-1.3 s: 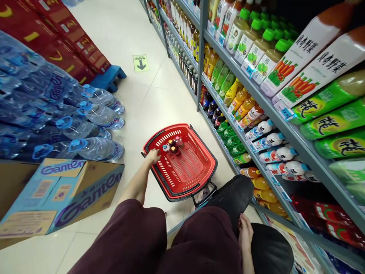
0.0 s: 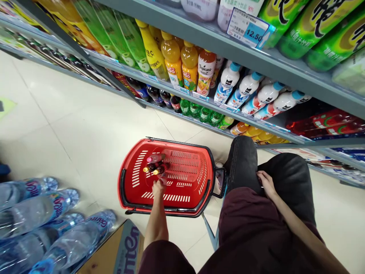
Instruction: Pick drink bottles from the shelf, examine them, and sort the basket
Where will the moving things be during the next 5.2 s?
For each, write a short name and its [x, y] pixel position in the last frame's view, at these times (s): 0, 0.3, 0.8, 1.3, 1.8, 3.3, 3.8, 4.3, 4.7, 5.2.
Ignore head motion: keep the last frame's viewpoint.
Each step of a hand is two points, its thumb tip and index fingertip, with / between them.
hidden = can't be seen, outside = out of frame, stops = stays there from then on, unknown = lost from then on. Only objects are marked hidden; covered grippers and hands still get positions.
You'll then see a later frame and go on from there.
white drink bottle with blue cap: [162, 180] [177, 181] [189, 186] [202, 178] [295, 182] [261, 161] stops
left hand: [163, 183]/[162, 183] [178, 183]/[177, 185] [190, 185]/[188, 185] [198, 178]/[198, 177] [285, 183]/[296, 186] unknown

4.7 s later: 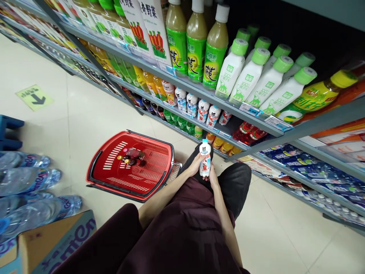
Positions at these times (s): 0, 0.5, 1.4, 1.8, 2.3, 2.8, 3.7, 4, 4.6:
white drink bottle with blue cap: [205, 158] [204, 159] [203, 159] [199, 162] [201, 159] [204, 155] [216, 133] [219, 123] [221, 120]
left hand: [206, 155]/[207, 154] [206, 156]/[206, 155] [200, 153]/[207, 156] [193, 148]/[208, 155] [194, 148]/[205, 153] [199, 151]/[202, 149] [221, 138]/[219, 127] [224, 127]/[221, 117] [224, 125]/[223, 115]
right hand: [211, 162]/[201, 171] [211, 162]/[202, 172] [212, 161]/[203, 170] [212, 161]/[203, 170] [210, 161]/[204, 163] [201, 166]/[206, 160] [203, 165]/[205, 162] [203, 166]/[204, 163] [203, 166]/[203, 164]

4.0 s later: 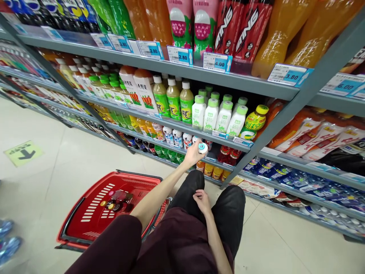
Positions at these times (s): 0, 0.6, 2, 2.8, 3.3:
left hand: [206, 152]/[203, 144] [208, 151]/[205, 142] [203, 146]/[207, 145] [164, 210]/[168, 212] [138, 221]/[140, 219]

